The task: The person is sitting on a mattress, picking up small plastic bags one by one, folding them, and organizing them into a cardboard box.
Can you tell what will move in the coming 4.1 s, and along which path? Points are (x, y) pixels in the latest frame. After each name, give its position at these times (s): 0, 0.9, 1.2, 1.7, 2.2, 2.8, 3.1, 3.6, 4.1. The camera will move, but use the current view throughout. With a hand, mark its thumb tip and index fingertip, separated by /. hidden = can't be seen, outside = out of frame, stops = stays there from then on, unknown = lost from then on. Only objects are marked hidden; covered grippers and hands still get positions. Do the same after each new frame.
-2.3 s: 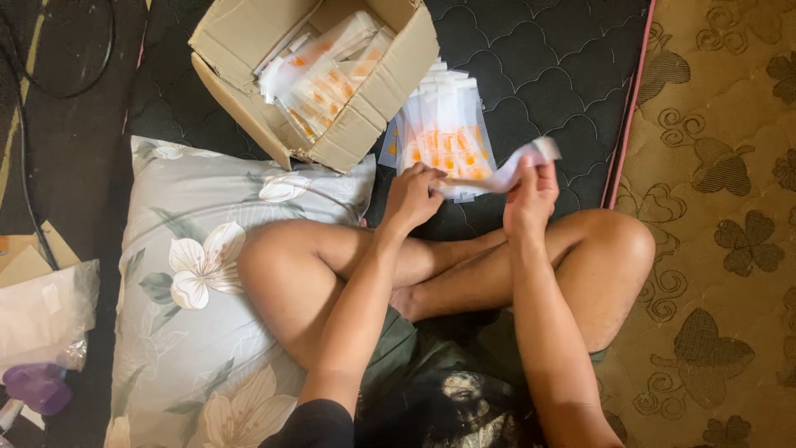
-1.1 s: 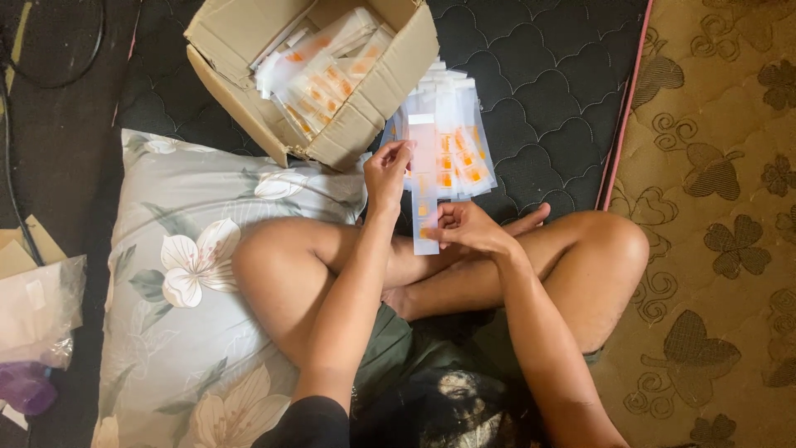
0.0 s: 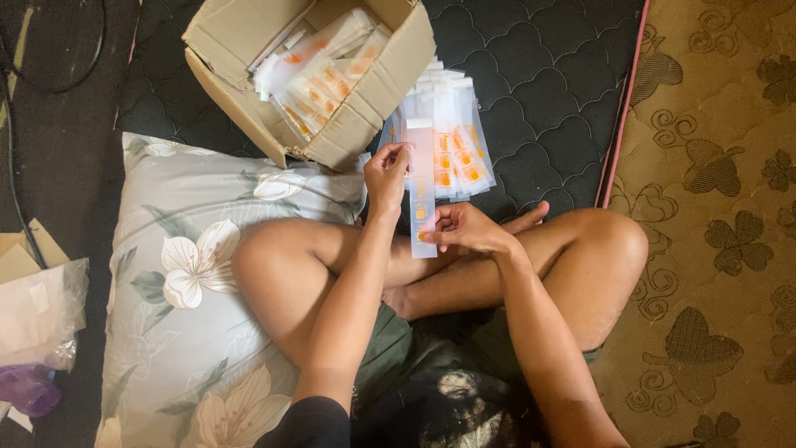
narrow clear plastic bag with orange print: (422, 189) (497, 170) (504, 177) (450, 160) (443, 158) (443, 158) (442, 158) (446, 158) (483, 196)
left hand: (409, 150)/(410, 145) (454, 172)/(453, 173) (458, 180)/(459, 178) (401, 159)/(403, 153) (393, 158)/(398, 154) (393, 158)/(396, 153) (393, 156)/(397, 153) (397, 159)/(401, 154) (458, 182)/(462, 166)
right hand: (425, 241)/(428, 235) (492, 166)/(492, 171) (460, 177)/(466, 177) (503, 163)/(505, 162) stops

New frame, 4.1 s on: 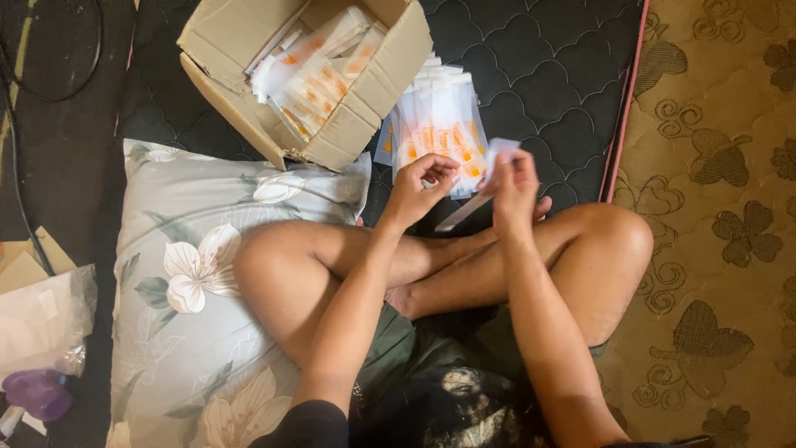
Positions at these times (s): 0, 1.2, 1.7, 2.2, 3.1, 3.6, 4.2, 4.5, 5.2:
narrow clear plastic bag with orange print: (483, 193) (437, 184) (441, 197) (460, 216) (454, 201) (425, 171) (418, 165) (416, 162) (420, 148)
left hand: (456, 180)/(460, 163) (414, 128)/(414, 128) (421, 130)/(423, 130) (436, 165)/(436, 164) (442, 151)/(440, 165) (417, 128)/(419, 147) (414, 123)/(414, 141) (415, 117)/(416, 131) (412, 131)/(407, 127)
right hand: (504, 156)/(504, 151) (446, 224)/(441, 220) (444, 244)/(439, 246) (476, 259)/(466, 258) (454, 161)/(436, 169) (442, 204)/(425, 207) (433, 217)/(419, 220) (431, 213)/(414, 216) (422, 189)/(423, 185)

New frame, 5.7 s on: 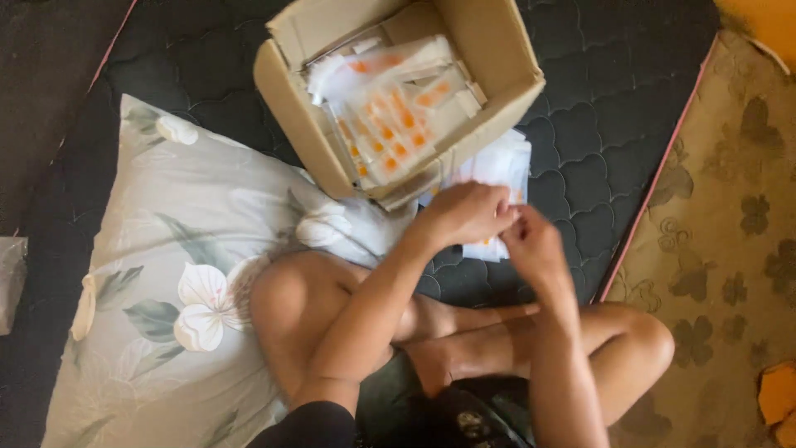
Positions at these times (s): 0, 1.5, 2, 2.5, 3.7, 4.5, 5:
narrow clear plastic bag with orange print: hidden (458, 131) (525, 215) (554, 236) (512, 212) (516, 220) (546, 248)
left hand: (514, 210)/(498, 215) (450, 121)/(445, 117) (473, 190)/(466, 190) (508, 231)/(498, 222) (462, 201)/(457, 198) (461, 208)/(455, 204) (530, 256)/(530, 235)
right hand: (505, 226)/(504, 217) (467, 131)/(471, 136) (579, 241)/(577, 234) (597, 242)/(597, 233) (562, 218)/(562, 217) (564, 229)/(563, 227) (572, 233)/(576, 220)

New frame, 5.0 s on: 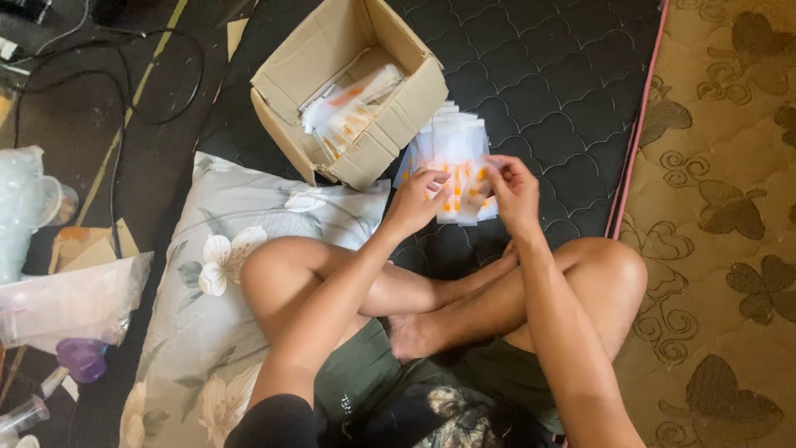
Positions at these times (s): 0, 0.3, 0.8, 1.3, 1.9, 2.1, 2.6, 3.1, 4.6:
narrow clear plastic bag with orange print: (473, 187) (464, 191) (435, 197) (433, 191) (434, 194) (433, 194) (431, 173) (474, 159) (452, 182)
left hand: (449, 191)/(449, 177) (455, 170)/(459, 168) (434, 151)/(437, 149) (425, 147)/(428, 148) (425, 151)/(428, 151) (425, 151)/(428, 151) (410, 140)/(413, 136) (417, 158)/(415, 164) (396, 188)/(400, 192)
right hand: (490, 167)/(491, 156) (472, 175)/(479, 156) (432, 219)/(434, 209) (430, 221)/(430, 216) (433, 227)/(432, 221) (432, 228)/(432, 221) (440, 205)/(437, 201) (502, 163)/(499, 169) (483, 183)/(485, 188)

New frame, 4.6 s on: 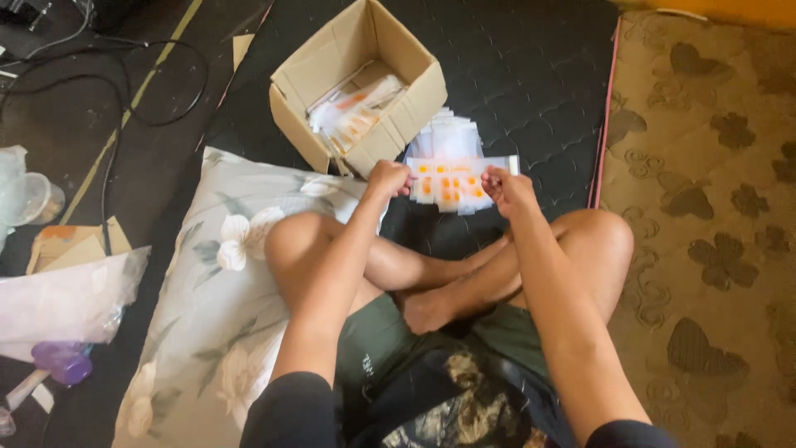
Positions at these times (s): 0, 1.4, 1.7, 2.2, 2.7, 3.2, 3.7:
narrow clear plastic bag with orange print: (461, 168) (484, 159) (461, 167) (446, 164) stops
left hand: (411, 175)/(413, 179) (460, 164)/(465, 159) (450, 136)/(453, 143) (440, 129)/(441, 135) (435, 131)/(437, 136) stops
right hand: (489, 167)/(490, 173) (491, 130)/(489, 125) (462, 152)/(466, 145) (450, 207)/(444, 206) (446, 212)/(441, 204) stops

